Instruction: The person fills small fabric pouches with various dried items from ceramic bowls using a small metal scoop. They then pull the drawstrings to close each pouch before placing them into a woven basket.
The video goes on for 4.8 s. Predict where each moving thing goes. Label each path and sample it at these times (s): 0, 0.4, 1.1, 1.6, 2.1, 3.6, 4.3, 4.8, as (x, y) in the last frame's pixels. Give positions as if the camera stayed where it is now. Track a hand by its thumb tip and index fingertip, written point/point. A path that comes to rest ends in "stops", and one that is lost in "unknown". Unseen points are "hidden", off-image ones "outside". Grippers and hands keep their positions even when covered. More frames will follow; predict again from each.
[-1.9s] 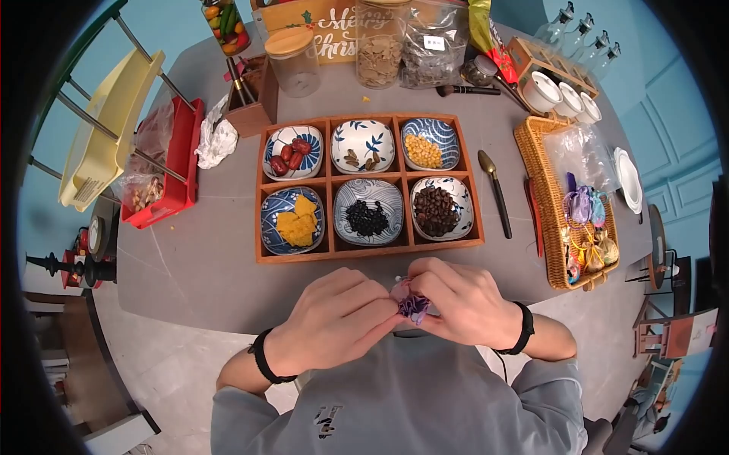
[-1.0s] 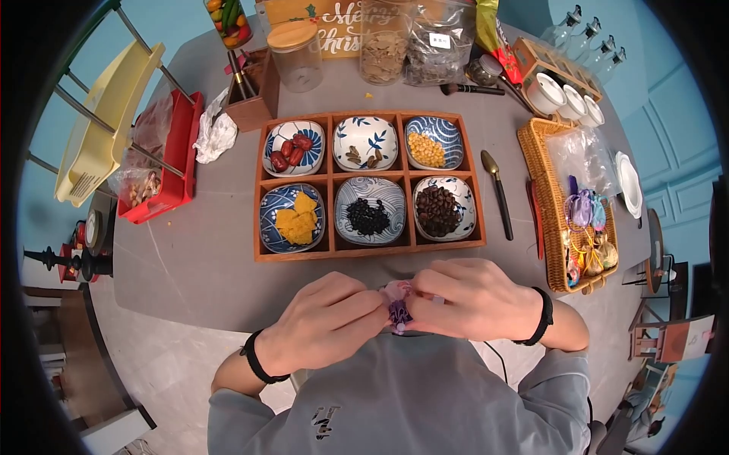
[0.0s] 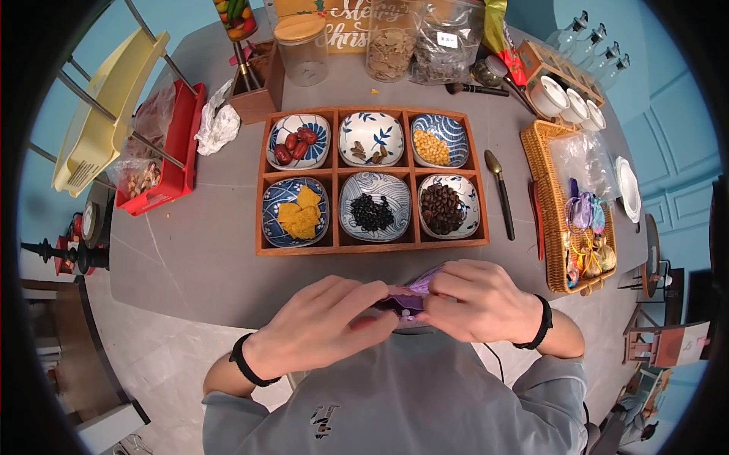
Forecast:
pink floral pouch with purple rim and tassel: (404, 300) (400, 304) (394, 307) (390, 303) (358, 293) (291, 137) (267, 121) (132, 223)
left hand: (367, 328)/(387, 318) (362, 324)/(376, 310) (360, 322)/(354, 313) (349, 318)/(354, 300) (402, 328)/(342, 235) (264, 142)/(294, 106) (260, 141)/(275, 95) (170, 250)/(149, 197)
right hand: (421, 316)/(449, 310) (425, 317)/(439, 310) (414, 321)/(426, 309) (415, 321)/(423, 305) (375, 339)/(364, 323) (425, 306)/(425, 292) (427, 307)/(429, 293) (418, 310)/(418, 296)

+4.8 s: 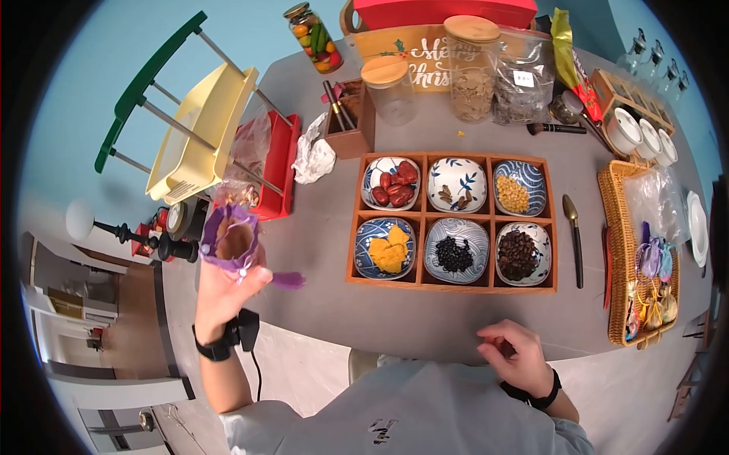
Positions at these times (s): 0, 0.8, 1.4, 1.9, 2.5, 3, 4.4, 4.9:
pink floral pouch with purple rim and tassel: (233, 242) (326, 241) (315, 248) stops
lavender satin pouch with dark purple tassel: (650, 257) (650, 257) (650, 257) (650, 257) (650, 257) (650, 257) (501, 354) (474, 343)
left hand: (271, 272)/(252, 225) (332, 266)/(324, 226) (313, 288)/(297, 283) (300, 302)/(292, 307) (299, 300)/(289, 297) (315, 246)/(306, 243) (476, 364)/(487, 348) (447, 355)/(451, 347)
right hand: (480, 348)/(482, 335) (478, 345)/(477, 332) (476, 344)/(477, 333) (478, 346)/(479, 335) (480, 349)/(483, 337) (655, 290)/(657, 284) (514, 354)/(525, 343) (493, 357)/(507, 331)

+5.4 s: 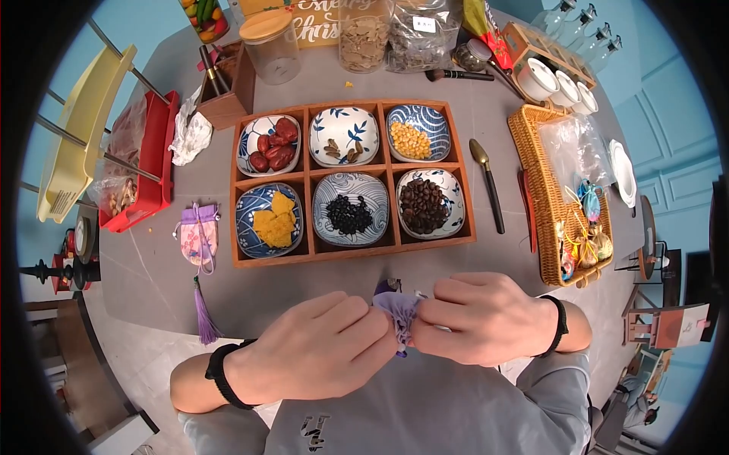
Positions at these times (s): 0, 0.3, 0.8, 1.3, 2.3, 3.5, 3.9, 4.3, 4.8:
lavender satin pouch with dark purple tassel: (398, 316) (389, 308) (394, 315) (396, 323) (373, 331) (313, 129) (333, 126) (352, 127) (344, 121)
left hand: (366, 346)/(379, 331) (335, 337)/(340, 323) (347, 344)/(360, 330) (331, 344)/(350, 331) (396, 347)/(389, 270) (296, 165)/(314, 107) (293, 137)/(324, 98) (319, 119)/(331, 105) (303, 126)/(329, 95)
right hand: (433, 337)/(431, 330) (461, 321)/(468, 310) (440, 323)/(435, 315) (441, 333)/(436, 328) (430, 348)/(403, 324) (453, 314)/(451, 287) (460, 313)/(462, 288) stops

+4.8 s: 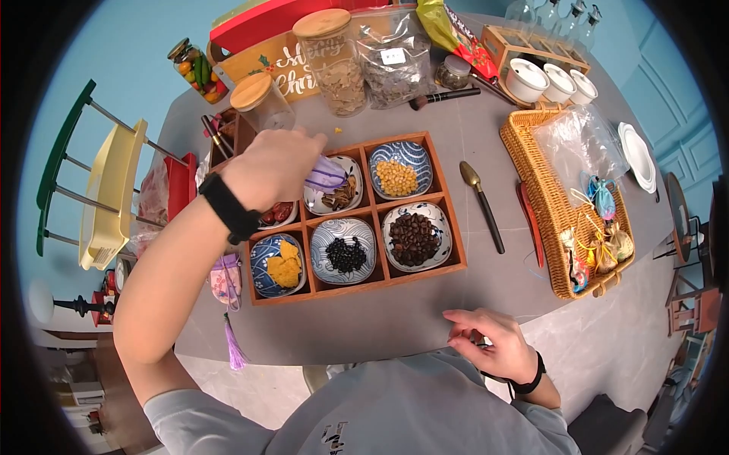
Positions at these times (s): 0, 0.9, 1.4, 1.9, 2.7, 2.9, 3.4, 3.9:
lavender satin pouch with dark purple tassel: (325, 174) (264, 297) (294, 348) (201, 292) (236, 275) (237, 274) (237, 274) (229, 273)
left hand: (291, 183)/(309, 152) (258, 327)/(243, 258) (282, 411)/(245, 317) (190, 340)/(185, 308) (216, 340)/(218, 332) (221, 342)/(222, 336) (224, 300)/(209, 269) (246, 284)/(238, 249)
right hand: (451, 342)/(448, 317) (411, 371)/(396, 339) (281, 408)/(278, 373) (167, 299)/(171, 288) (223, 270)/(219, 258) (225, 265)/(224, 253) (198, 251)/(197, 224) (545, 211)/(554, 201)

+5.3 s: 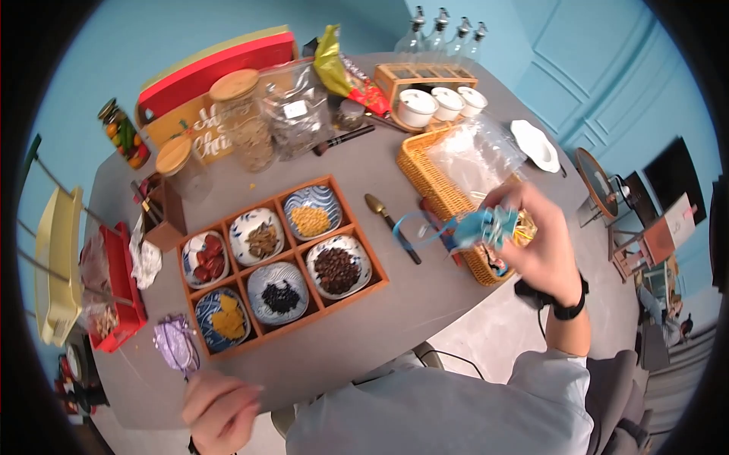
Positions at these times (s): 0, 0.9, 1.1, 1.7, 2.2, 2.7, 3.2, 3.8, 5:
turquoise drawstring pouch: (484, 227) (322, 378) (319, 376) (319, 378) (325, 375) (329, 381) (318, 368) (335, 358) (374, 343)
left hand: (255, 400)/(252, 391) (307, 402)/(300, 395) (309, 402)/(302, 393) (296, 404)/(290, 396) (291, 407)/(286, 400) (294, 412)/(302, 407) (296, 404)/(290, 377) outside/(328, 454) (368, 360)/(330, 308)
right hand: (492, 236)/(504, 219) (334, 377)/(323, 351) (344, 387)/(335, 381) (357, 379)/(346, 374) (370, 374)/(358, 367) (364, 379)/(349, 375) (372, 377)/(360, 373) (370, 358)/(360, 350) (333, 382)/(322, 306)

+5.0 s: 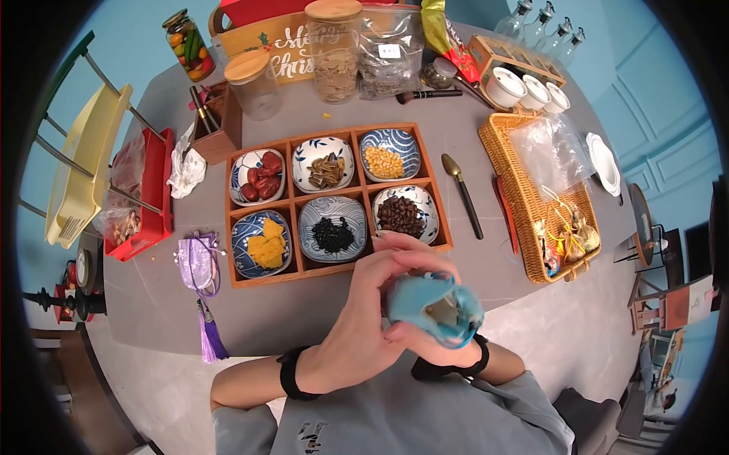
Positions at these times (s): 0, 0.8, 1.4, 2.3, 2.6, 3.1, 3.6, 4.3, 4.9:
turquoise drawstring pouch: (434, 307) (461, 136) (418, 142) (389, 143) (389, 141) (394, 138) (472, 156) (446, 312) (346, 300)
left hand: (419, 325)/(402, 257) (343, 340)/(338, 305) (321, 340)/(311, 309) unknown
right hand: (383, 341)/(397, 252) (455, 173)/(443, 134) (435, 164)/(419, 135) (422, 133)/(407, 123) (420, 131)/(407, 123) (416, 131)/(409, 121) (464, 188)/(463, 121) (376, 319)/(424, 222) (356, 357)/(354, 223)

